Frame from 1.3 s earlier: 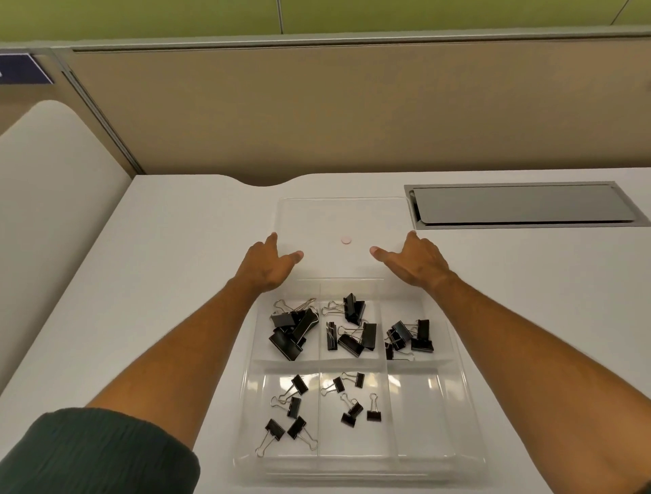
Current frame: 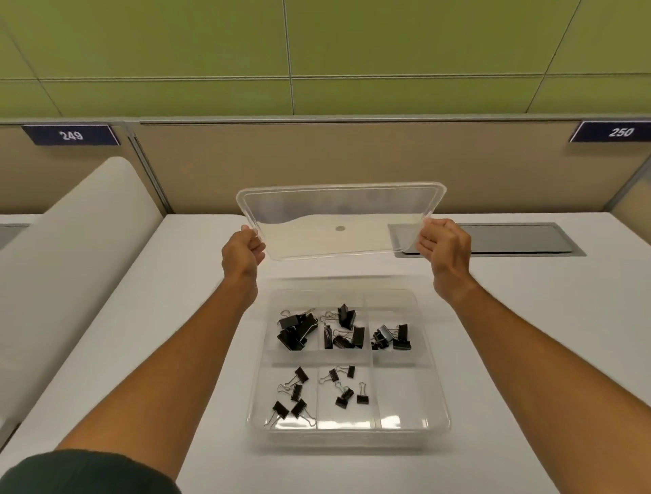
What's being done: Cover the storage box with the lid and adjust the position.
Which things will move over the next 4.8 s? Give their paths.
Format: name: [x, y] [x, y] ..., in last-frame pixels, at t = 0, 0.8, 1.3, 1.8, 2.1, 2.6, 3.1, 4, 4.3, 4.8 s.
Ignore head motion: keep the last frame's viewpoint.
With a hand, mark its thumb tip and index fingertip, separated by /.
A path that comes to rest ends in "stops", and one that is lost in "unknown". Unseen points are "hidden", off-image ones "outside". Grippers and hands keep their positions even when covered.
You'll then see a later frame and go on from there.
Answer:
clear plastic lid with orange sticker: [341, 224] [350, 339] [346, 350] stops
left hand: [249, 232]/[261, 235] [262, 332]/[260, 328] [263, 337]/[254, 331] [264, 339]/[256, 334] [265, 341]/[258, 339] [319, 426]/[282, 341] [316, 431]/[284, 345] [275, 419]/[271, 349] [269, 367]/[268, 341] [268, 369]/[260, 355]
right hand: [426, 223]/[424, 227] [430, 328]/[432, 330] [425, 338]/[427, 344] [422, 336]/[431, 340] [422, 334]/[430, 333] [376, 416]/[405, 339] [379, 429]/[405, 340] [426, 430]/[417, 338] [424, 395]/[415, 339] [422, 355]/[426, 334]

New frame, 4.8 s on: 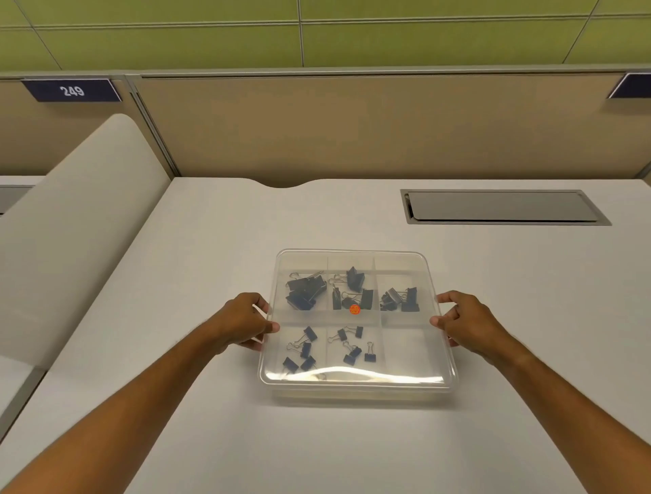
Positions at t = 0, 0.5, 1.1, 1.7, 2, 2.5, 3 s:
left hand: [276, 328]/[269, 315] [278, 292]/[274, 293] [282, 254]/[281, 260] [284, 250]/[281, 256] [285, 245]/[283, 257] [299, 241]/[286, 247] [326, 246]/[297, 253]
right hand: [430, 319]/[435, 299] [431, 319]/[436, 301] [432, 319]/[435, 300] [422, 250]/[422, 261] [417, 244]/[416, 264] [385, 240]/[401, 259] [364, 249]/[388, 258]

